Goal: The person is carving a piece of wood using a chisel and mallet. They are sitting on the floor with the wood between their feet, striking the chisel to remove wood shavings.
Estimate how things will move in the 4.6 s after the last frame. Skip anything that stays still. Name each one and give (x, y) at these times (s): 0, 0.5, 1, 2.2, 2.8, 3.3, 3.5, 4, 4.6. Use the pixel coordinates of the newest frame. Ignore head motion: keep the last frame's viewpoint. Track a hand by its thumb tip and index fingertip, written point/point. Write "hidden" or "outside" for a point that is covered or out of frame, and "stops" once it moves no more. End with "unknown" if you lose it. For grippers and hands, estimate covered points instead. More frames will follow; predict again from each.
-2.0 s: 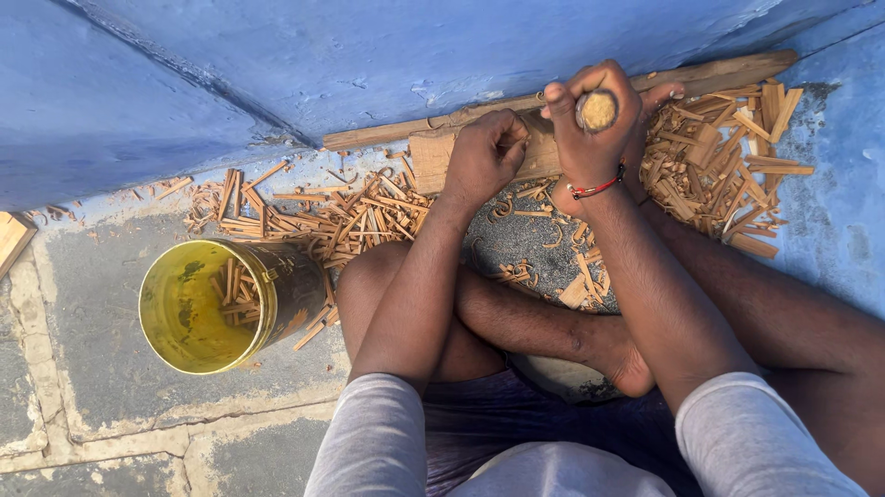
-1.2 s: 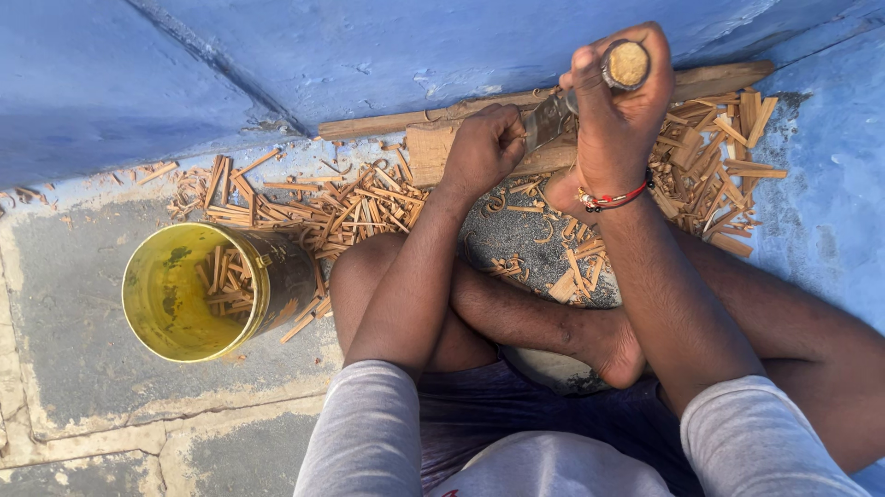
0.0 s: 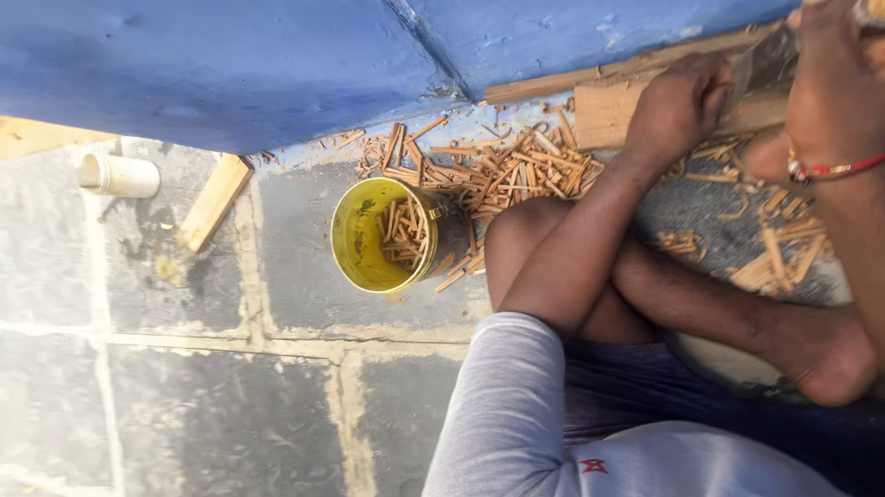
wide steel chisel with wooden handle: (777, 55) (793, 44) (812, 25) outside outside (773, 32) (798, 25) (769, 105) (707, 215)
left hand: (717, 88)/(716, 72) (712, 90)/(711, 79) (701, 95)/(701, 85) (703, 97)/(694, 96) (696, 96)/(690, 98) (699, 97)/(691, 97) (695, 99)/(688, 98) (676, 74)/(670, 67) (633, 128)/(639, 109)
right hand: (769, 24)/outside outside/(845, 0) outside outside outside (734, 7)/(761, 15) outside/(791, 13) (760, 96)/(797, 90) (673, 268)/(687, 244)

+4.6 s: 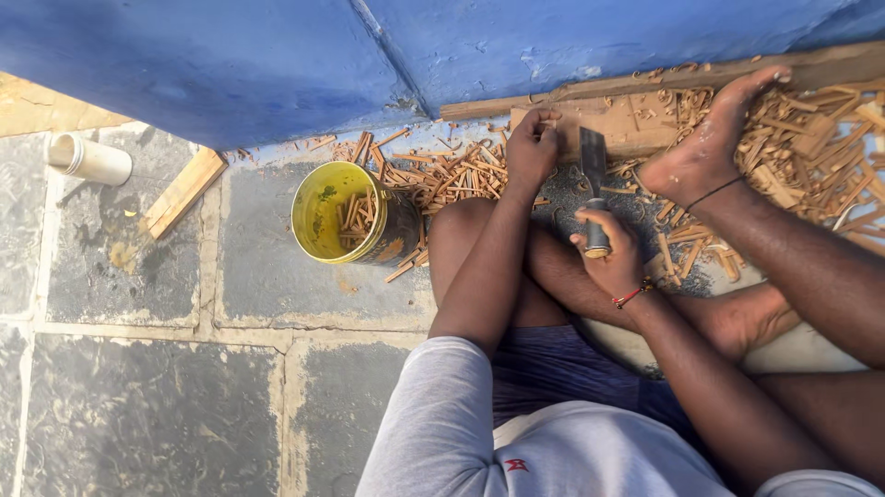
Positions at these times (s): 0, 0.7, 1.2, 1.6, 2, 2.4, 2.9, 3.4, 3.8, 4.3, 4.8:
wide steel chisel with wooden handle: (595, 191) (614, 184) (609, 171) (608, 202) (588, 150) (572, 153) (573, 166) (594, 164) (615, 162) (607, 163) (588, 138)
small thin wooden stick: hidden hidden hidden hidden hidden hidden hidden hidden outside (865, 146) (677, 145)
left hand: (551, 130)/(556, 116) (572, 154)/(577, 148) (590, 159)/(584, 158) (653, 126)/(640, 90) (683, 124)/(664, 83) (725, 162)/(741, 149) (763, 179)/(774, 168) outside outside (853, 147)/(862, 138) (674, 147)/(679, 120)
right hand: (572, 235)/(580, 213) (604, 234)/(598, 214) (592, 228)/(588, 208) (595, 217)/(612, 177) (582, 219)/(594, 207) (564, 213)/(576, 196) (564, 213)/(582, 188) (583, 210)/(601, 187) (602, 204)/(617, 193) (596, 198)/(607, 195) (576, 215)/(595, 217)

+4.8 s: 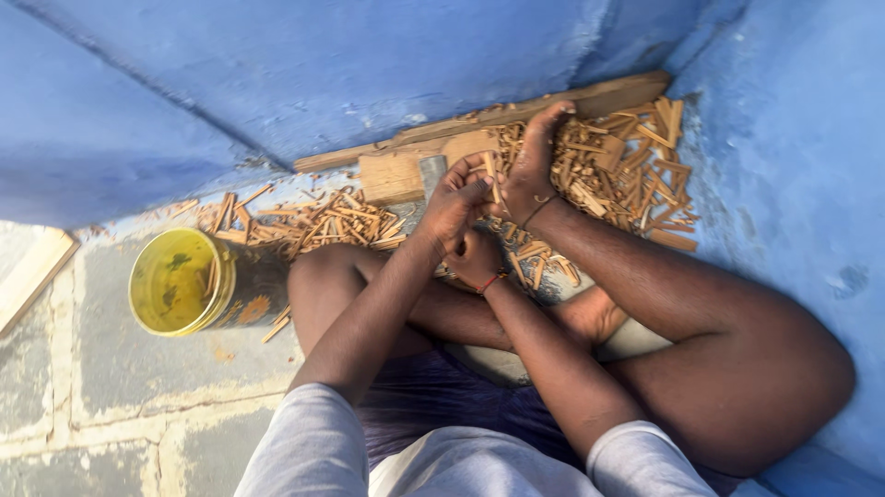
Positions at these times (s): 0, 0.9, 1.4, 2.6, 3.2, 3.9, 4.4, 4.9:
wide steel chisel with wooden handle: (434, 177) (464, 202) (466, 202) (467, 197) (465, 199) (470, 202) (471, 206) (451, 217)
small thin wooden stick: (492, 177) (409, 162) (435, 167) (426, 167) (438, 163) stops
left hand: (488, 179)/(491, 156) (400, 163)/(390, 141) (433, 173)/(422, 163) (435, 192)/(429, 184) (424, 194)/(430, 179) (437, 178)/(435, 172) (439, 186)/(434, 167) (478, 229)/(470, 229)
right hand: (437, 247)/(455, 246) (456, 240)/(464, 230) (462, 237)/(466, 229) (463, 232)/(466, 226) (461, 233)/(466, 226) (468, 235)/(470, 234) (465, 239)/(481, 209) (456, 267)/(458, 260)

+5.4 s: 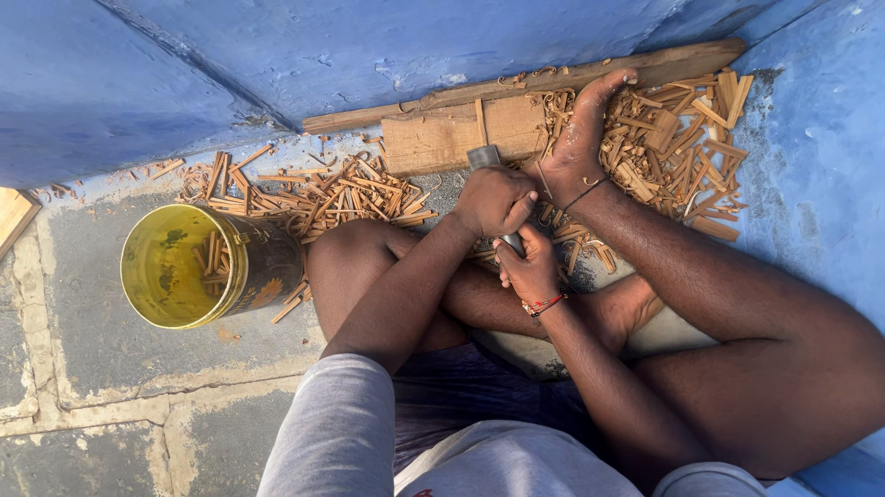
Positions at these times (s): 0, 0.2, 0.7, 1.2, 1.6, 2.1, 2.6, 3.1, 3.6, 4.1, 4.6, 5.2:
wide steel chisel with wooden handle: (496, 197) (496, 198) (496, 197) (494, 195) (494, 193) (495, 188) (496, 184) (493, 172) (495, 161) (495, 154) (492, 147) (521, 170)
left hand: (534, 199)/(524, 202) (534, 197)/(524, 199) (532, 196)/(525, 197) (536, 188)/(523, 198) (534, 180)/(525, 188) (534, 173)/(524, 182) (534, 164)/(525, 176) (535, 152)/(524, 165) (534, 150)/(526, 162) (533, 136)/(522, 149) (475, 149)/(478, 173) (481, 159)/(490, 140)
right hand: (494, 243)/(497, 241) (494, 243)/(497, 241) (495, 242)/(497, 239) (492, 240)/(494, 235) (490, 235)/(493, 233) (491, 229)/(495, 230) (494, 225)/(497, 226) (490, 213)/(495, 219) (490, 202)/(493, 208) (487, 192)/(490, 197) (489, 191)/(496, 154) (513, 209)/(526, 179)

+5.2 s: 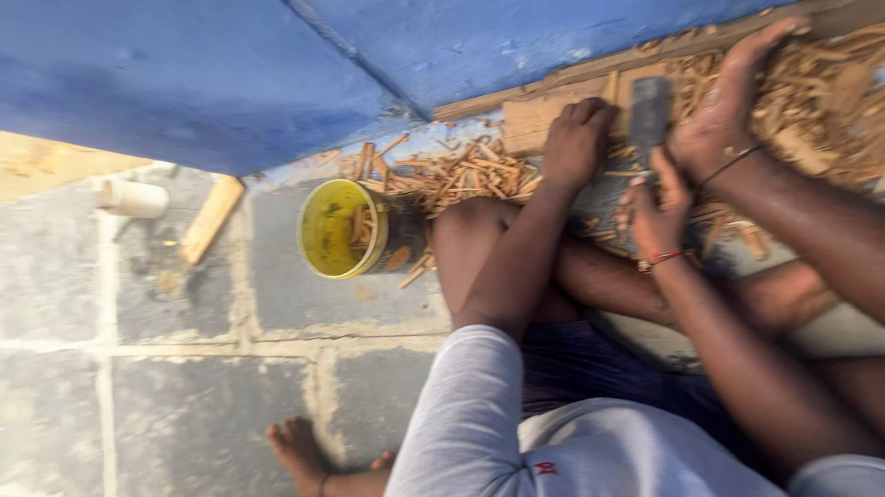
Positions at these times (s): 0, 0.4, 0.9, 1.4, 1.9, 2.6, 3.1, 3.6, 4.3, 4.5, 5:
wide steel chisel with wooden handle: (649, 141) (642, 150) (638, 152) (636, 176) (623, 174) (621, 163) (623, 152) (626, 134) (697, 125) (703, 130) (638, 157)
small thin wooden stick: (613, 90) (615, 89) (615, 88) (615, 79) (615, 79) (615, 79) (615, 79) (615, 79) (615, 79) (633, 102) (611, 93)
left hand: (603, 130)/(614, 110) (598, 129)/(610, 111) (604, 118)/(607, 109) (672, 174)/(663, 176) (664, 156)/(661, 167) (667, 139)/(653, 154) (670, 124)/(655, 142) (669, 109)/(659, 124) (596, 93)/(599, 93) (612, 115)/(614, 97) (611, 124)/(612, 113)
right hand: (637, 183)/(654, 151) (634, 187)/(647, 155) (630, 191)/(645, 154) (625, 216)/(628, 201) (613, 217)/(614, 213) (612, 204)/(613, 199) (612, 192)/(615, 194) (611, 177)/(613, 177) (684, 167)/(706, 129) (686, 171)/(707, 136) (631, 193)/(647, 159)

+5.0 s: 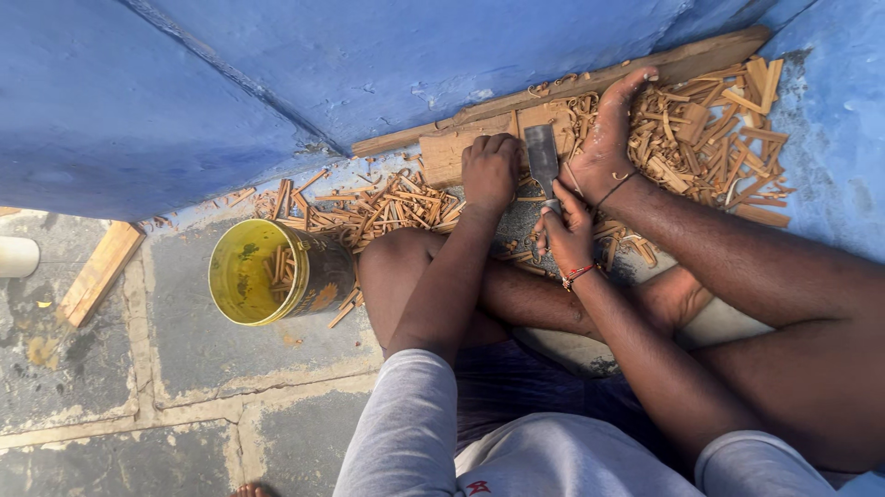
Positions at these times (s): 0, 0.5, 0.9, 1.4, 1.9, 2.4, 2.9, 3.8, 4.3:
wide steel chisel with wooden handle: (545, 179) (549, 192) (538, 197) (537, 175) (530, 151) (572, 179) (556, 183) (565, 195) (550, 196)
left hand: (518, 153)/(517, 143) (566, 185)/(565, 181) (570, 194)/(564, 197) (570, 154)/(558, 173) (544, 131)/(542, 142) (530, 153)/(529, 140) (526, 150)/(532, 137) (582, 190)/(582, 190) (579, 188)/(573, 193)
right hand: (544, 212)/(553, 181) (540, 230)/(545, 202) (533, 237)/(538, 231) (533, 216)/(539, 218) (529, 201)/(531, 168) (559, 212)/(579, 177) (546, 219)/(562, 186) (553, 236)/(562, 208) (544, 239)/(548, 232)

